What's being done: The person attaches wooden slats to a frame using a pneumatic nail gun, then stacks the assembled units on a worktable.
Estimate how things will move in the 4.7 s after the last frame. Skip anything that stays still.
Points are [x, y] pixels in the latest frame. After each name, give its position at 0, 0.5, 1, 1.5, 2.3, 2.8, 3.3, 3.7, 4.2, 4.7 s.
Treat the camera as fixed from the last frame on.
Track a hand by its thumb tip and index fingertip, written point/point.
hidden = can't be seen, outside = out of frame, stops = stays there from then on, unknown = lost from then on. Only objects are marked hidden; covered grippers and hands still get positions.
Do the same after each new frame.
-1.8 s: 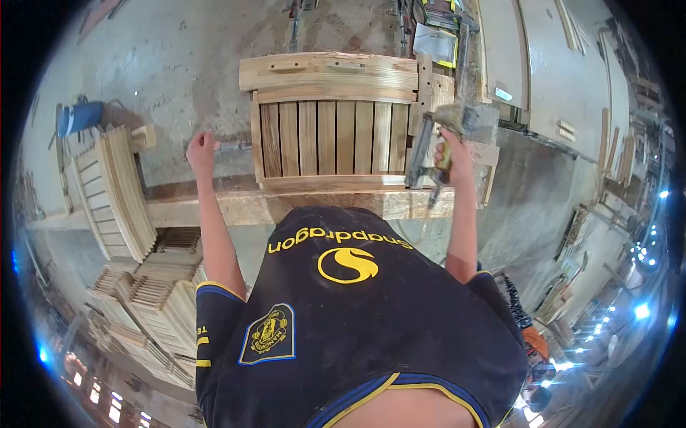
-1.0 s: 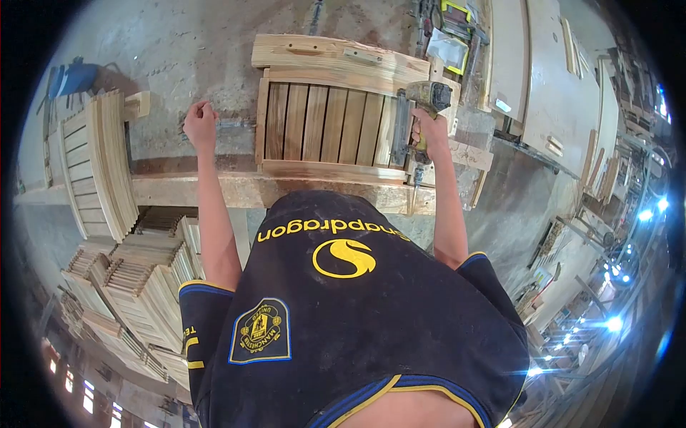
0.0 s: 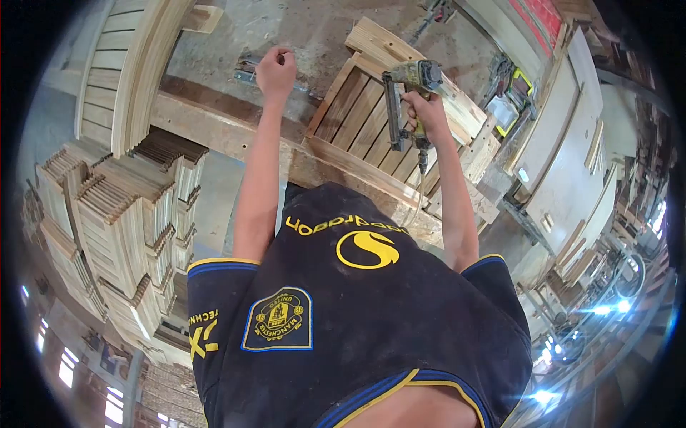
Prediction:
pneumatic nail gun: [413, 92] [381, 136] [329, 172] [362, 187] [400, 208] [423, 220] [472, 205] [486, 193] stops
slatted wooden panel: [375, 124] [375, 124] [375, 124] [375, 124] [375, 124] [375, 124] [375, 124] [375, 124] [375, 124] [389, 127]
narrow wooden spacer block: [330, 96] [330, 96] [330, 96] [330, 96] [330, 96] [330, 96] [330, 96] [333, 92] [337, 86] [308, 98]
left hand: [287, 54]/[288, 53] [290, 56]/[290, 55] [293, 56]/[289, 62] [293, 53]/[289, 53] [289, 52]/[287, 51] [284, 52]/[286, 51] [363, 69]/[340, 67] outside/[511, 7] [329, 116]/[322, 111] [347, 127]/[337, 106]
right hand: [407, 94]/[410, 99] [375, 157]/[380, 150] [347, 189]/[344, 168] [375, 207]/[375, 185] [411, 227]/[413, 209] [429, 237]/[434, 221] [488, 203]/[490, 209] [525, 93]/[517, 80] [438, 88]/[459, 87] [446, 128]/[459, 120]

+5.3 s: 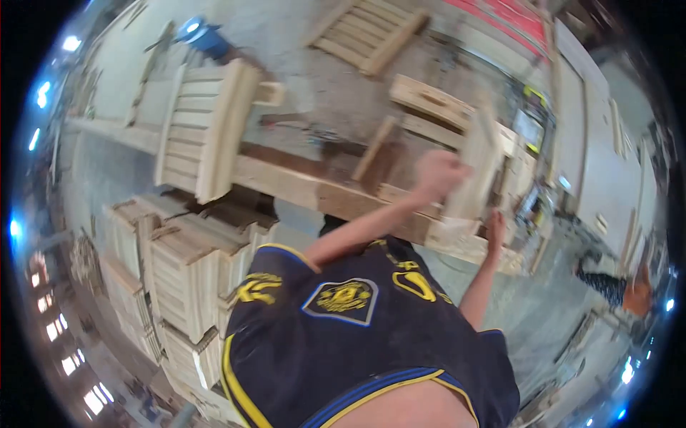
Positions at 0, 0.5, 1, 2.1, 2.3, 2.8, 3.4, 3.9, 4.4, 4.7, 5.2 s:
slatted wooden panel: [474, 171] [233, 120] [196, 124] stops
slatted wooden panel: [366, 32] [366, 32] [366, 32] [363, 28] [364, 31] [359, 75] [447, 174] stops
narrow wooden spacer block: [374, 148] [374, 148] [374, 148] [374, 148] [374, 148] [374, 148] [377, 146] [379, 144] [384, 143] [389, 144] [384, 150]
left hand: [464, 171]/[450, 172] [169, 172]/[184, 191] [168, 154]/[166, 159] [232, 107]/[232, 98] [261, 100]/[264, 94] [305, 80]/[324, 87] [419, 141]/[397, 142] [370, 171]/[366, 161] [380, 171]/[372, 166] [384, 166]/[375, 162] [243, 116]/[264, 114]
right hand: [494, 210]/[492, 208] [263, 68]/[279, 62] [253, 52]/[262, 40] [375, 61]/[388, 65] [367, 63]/[382, 64] [334, 131]/[341, 124] [445, 208]/[448, 206] [454, 203]/[457, 205] stops

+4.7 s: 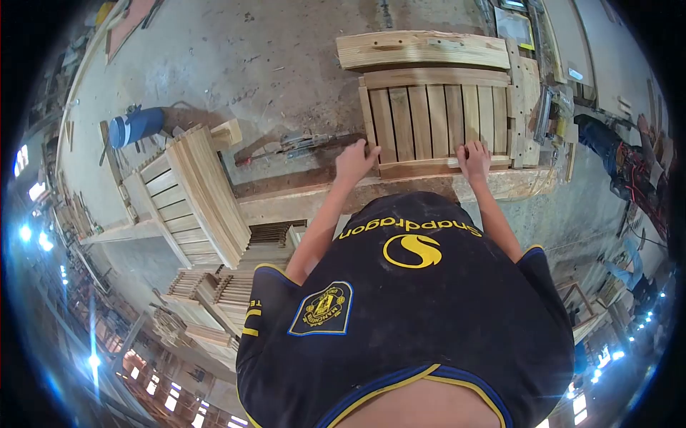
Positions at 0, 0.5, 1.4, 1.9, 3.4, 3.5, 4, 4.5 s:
pneumatic nail gun: [553, 110] [553, 110] [553, 110] [553, 110] [529, 105] [526, 104] [521, 103] [479, 93]
metal push clamp with red lever: [297, 147] [289, 143] hidden hidden [307, 136] stops
left hand: [374, 149]/[362, 147] [218, 171]/[234, 155] outside outside [314, 119]/[313, 126] stops
right hand: [462, 147]/[467, 149] [463, 148]/[468, 149] outside outside [528, 97]/[526, 103] [523, 96]/[523, 102] [518, 95]/[518, 103] [472, 92]/[476, 99]

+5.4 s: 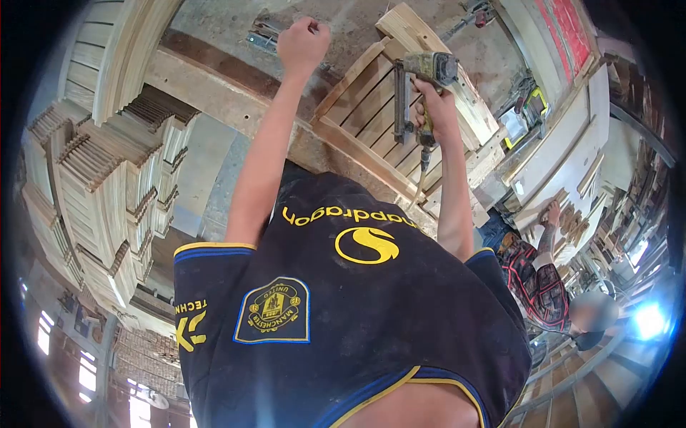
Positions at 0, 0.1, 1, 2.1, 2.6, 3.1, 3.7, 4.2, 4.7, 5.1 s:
pneumatic nail gun: [423, 88] [422, 102] [360, 173] [401, 208] [415, 215] [449, 220] [463, 153] [460, 153] [464, 176] [472, 202]
left hand: [322, 25]/[318, 27] [326, 32]/[318, 35] [326, 25]/[321, 32] [324, 24]/[325, 30] [325, 22]/[323, 29] [324, 23]/[322, 28] [318, 27]/[320, 29] [320, 26]/[325, 28] [317, 27]/[320, 27] [452, 46]/[439, 54]
right hand: [420, 83]/[419, 90] [416, 101]/[417, 107] [367, 193]/[375, 170] [406, 229]/[416, 211] [420, 232]/[430, 219] [449, 225]/[447, 230] [472, 157]/[469, 161] [469, 155]/[465, 159] [479, 178]/[472, 179] [500, 195]/[495, 194]

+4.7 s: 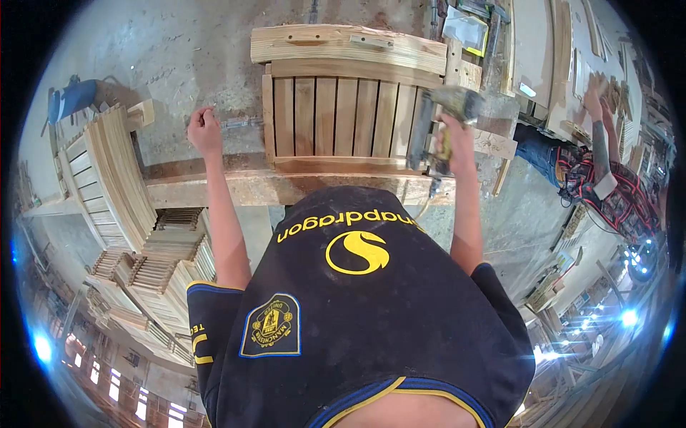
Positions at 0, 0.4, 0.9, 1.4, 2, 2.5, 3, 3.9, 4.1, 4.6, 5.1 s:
pneumatic nail gun: [444, 120] [483, 138] [489, 136] [489, 136] [489, 136] [489, 136] [489, 136] hidden hidden hidden hidden
slatted wooden panel: [348, 118] [348, 118] [348, 118] [348, 118] [348, 118] [343, 118] [348, 116] [167, 226] [137, 244] [97, 225] [103, 190]
narrow wooden spacer block: [268, 118] [268, 118] [268, 118] [268, 118] [267, 108] [252, 115] [250, 129] [250, 129] [250, 129] hidden hidden
left hand: [208, 111]/[212, 109] [301, 28]/[303, 42] outside unknown
right hand: [443, 116]/[439, 121] [498, 114]/[494, 116] [445, 11]/[434, 5] outside/[442, 0] outside [370, 70]/[381, 49] [424, 143]/[427, 137] [197, 137]/[216, 120] [107, 182]/[111, 162] [67, 159]/[66, 140] [74, 136]/[82, 117]

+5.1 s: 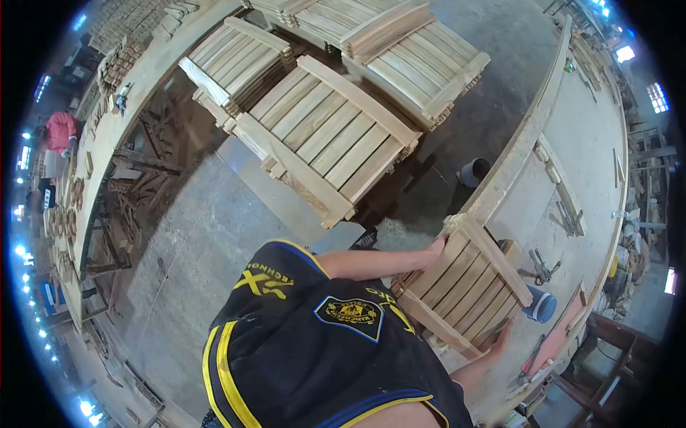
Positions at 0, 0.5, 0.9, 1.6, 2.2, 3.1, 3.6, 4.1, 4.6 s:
slatted wooden panel: [467, 287] [470, 288] [468, 288] [467, 286] [480, 289] [470, 330] [471, 329] [479, 309] [519, 191]
stack of slatted wooden panels: [461, 289] [461, 289] [461, 289] [463, 287] [476, 284] [480, 313] [486, 309] [491, 301] [523, 189]
left hand: [450, 233]/[464, 244] [448, 241]/[439, 244] [448, 269]/[433, 252] [452, 269]/[433, 247] [471, 262]/[447, 246] [450, 292]/[458, 274] [451, 296]/[460, 259] [450, 286]/[464, 254] [466, 185]/[455, 171]
right hand: [508, 318]/[505, 320] [512, 316]/[509, 318] [512, 316]/[505, 319] [514, 314]/[504, 317] [521, 318]/[514, 316] [518, 364]/[527, 352] [518, 362]/[532, 344] [532, 341]/[536, 337] [596, 240]/[595, 241]

